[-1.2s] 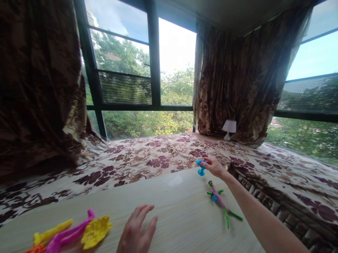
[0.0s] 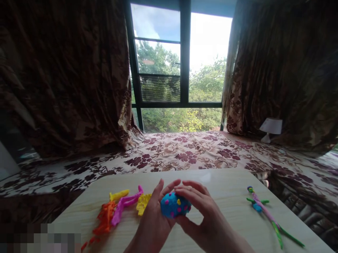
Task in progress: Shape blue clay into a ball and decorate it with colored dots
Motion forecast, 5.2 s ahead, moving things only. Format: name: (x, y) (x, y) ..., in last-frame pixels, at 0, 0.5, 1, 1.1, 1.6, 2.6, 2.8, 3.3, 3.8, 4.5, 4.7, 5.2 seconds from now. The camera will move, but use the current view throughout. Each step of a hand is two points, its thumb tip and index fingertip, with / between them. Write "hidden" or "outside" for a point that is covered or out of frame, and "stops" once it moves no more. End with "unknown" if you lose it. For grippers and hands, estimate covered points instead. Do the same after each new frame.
blue clay piece with colored dots: (175, 205) (178, 209) (179, 214) (179, 214) (183, 219) (186, 201) (189, 198) (189, 198) (191, 202) (192, 203) (192, 203) (194, 210)
blue clay stick: (195, 189) (181, 191) stops
left hand: (167, 183)/(177, 180) (174, 186)/(189, 192) (179, 194)/(181, 196) (179, 195)/(182, 198) (191, 207)/(188, 205) (183, 192)/(188, 193) (189, 195)/(192, 192) (188, 195)/(190, 191) (188, 195)/(194, 196) (189, 196)/(194, 194) (192, 199)/(191, 190) (192, 203)/(195, 196)
right hand: (183, 218)/(178, 193) (185, 222)/(178, 200) (183, 228)/(177, 202) (183, 229)/(177, 202) (180, 238)/(175, 208) (195, 204)/(192, 187) (195, 204)/(192, 191) (195, 211)/(191, 190) (192, 219)/(191, 185) (200, 199)/(197, 188) (199, 201)/(195, 192) (199, 200)/(194, 201)

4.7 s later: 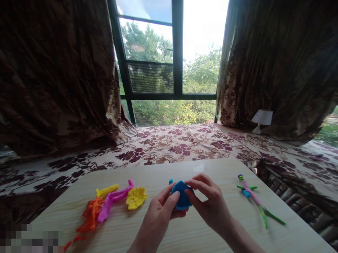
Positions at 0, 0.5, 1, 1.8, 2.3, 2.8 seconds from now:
blue clay piece with colored dots: (182, 196) (183, 203) (183, 206) stops
left hand: (181, 191)/(181, 183) (182, 196)/(184, 188) (179, 199)/(184, 192) (177, 200)/(181, 194) (177, 200)/(181, 189) (177, 201)/(183, 193)
right hand: (189, 193)/(185, 185) (188, 193)/(184, 194) (187, 195)/(181, 195) (187, 195)/(184, 193) (188, 195)/(183, 191) (187, 195)/(181, 193)

